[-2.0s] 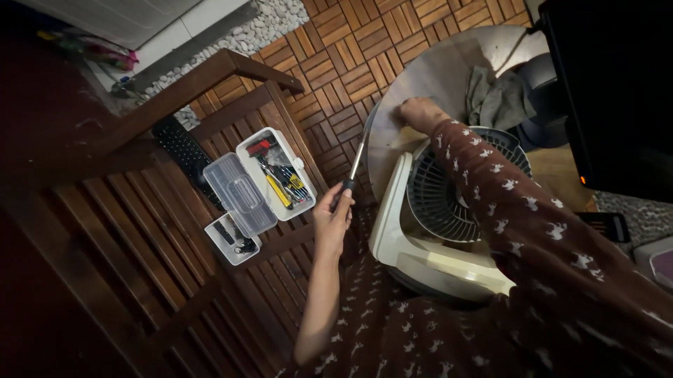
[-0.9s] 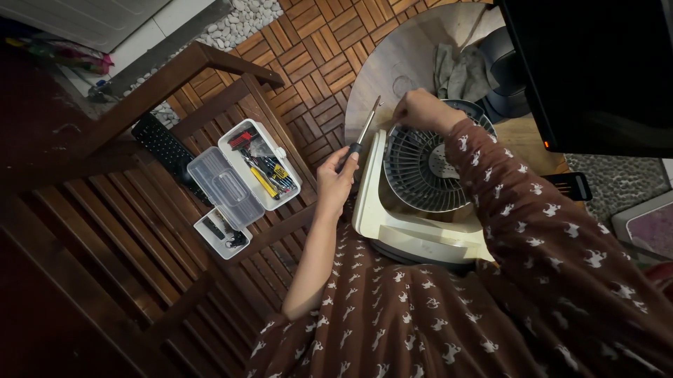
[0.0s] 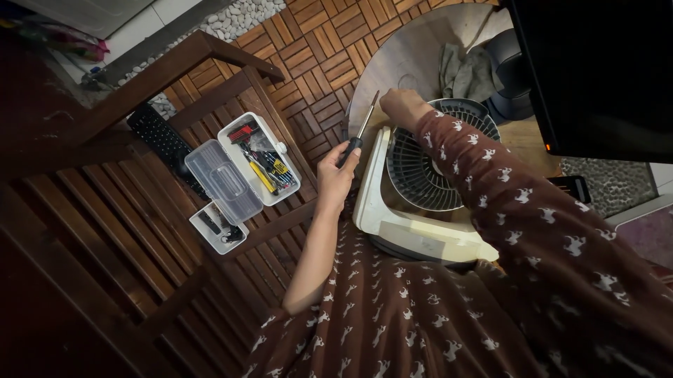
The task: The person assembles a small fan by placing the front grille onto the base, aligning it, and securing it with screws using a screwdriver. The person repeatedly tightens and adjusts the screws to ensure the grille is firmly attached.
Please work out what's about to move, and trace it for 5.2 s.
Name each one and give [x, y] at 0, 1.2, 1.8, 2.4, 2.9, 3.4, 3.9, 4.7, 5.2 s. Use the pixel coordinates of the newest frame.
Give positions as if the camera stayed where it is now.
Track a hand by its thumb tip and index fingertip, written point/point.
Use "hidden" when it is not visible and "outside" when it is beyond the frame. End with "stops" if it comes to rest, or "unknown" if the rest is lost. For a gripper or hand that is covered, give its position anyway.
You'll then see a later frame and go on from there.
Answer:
black-handled screwdriver: [361, 132] [377, 145] [374, 139] [381, 135] [382, 134] [384, 133] [391, 125] [402, 110] [411, 121]
left hand: [358, 150]/[354, 142] [372, 158]/[366, 142] [370, 154]/[361, 139] [377, 146]/[372, 132] [376, 146]/[372, 131] [382, 141]/[379, 128] [390, 135]/[401, 122] [402, 118]/[401, 101] [409, 130]/[410, 112]
right hand: [389, 115]/[391, 111] [406, 110]/[402, 113] [407, 104]/[405, 105] [409, 108]/[409, 107] [411, 116]/[408, 115] [412, 117]/[408, 116] [408, 121]/[408, 116] [383, 101]/[382, 98] [375, 112]/[373, 108]

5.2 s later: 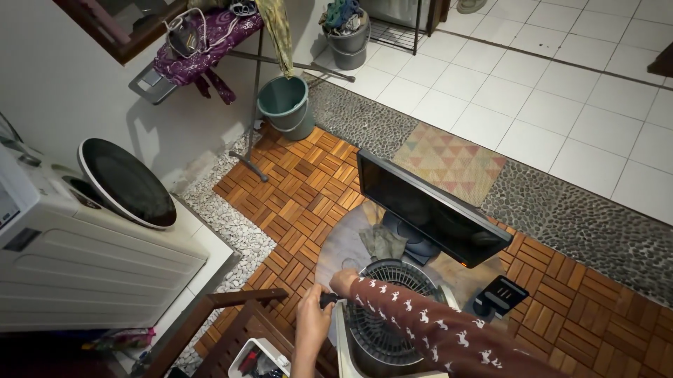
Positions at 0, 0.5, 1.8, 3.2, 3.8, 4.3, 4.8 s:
left hand: [333, 305]/[326, 293] [337, 294]/[328, 281] [336, 294]/[327, 274] [334, 290]/[320, 271] [337, 286]/[325, 270] [336, 289]/[324, 273] [341, 292]/[329, 275]

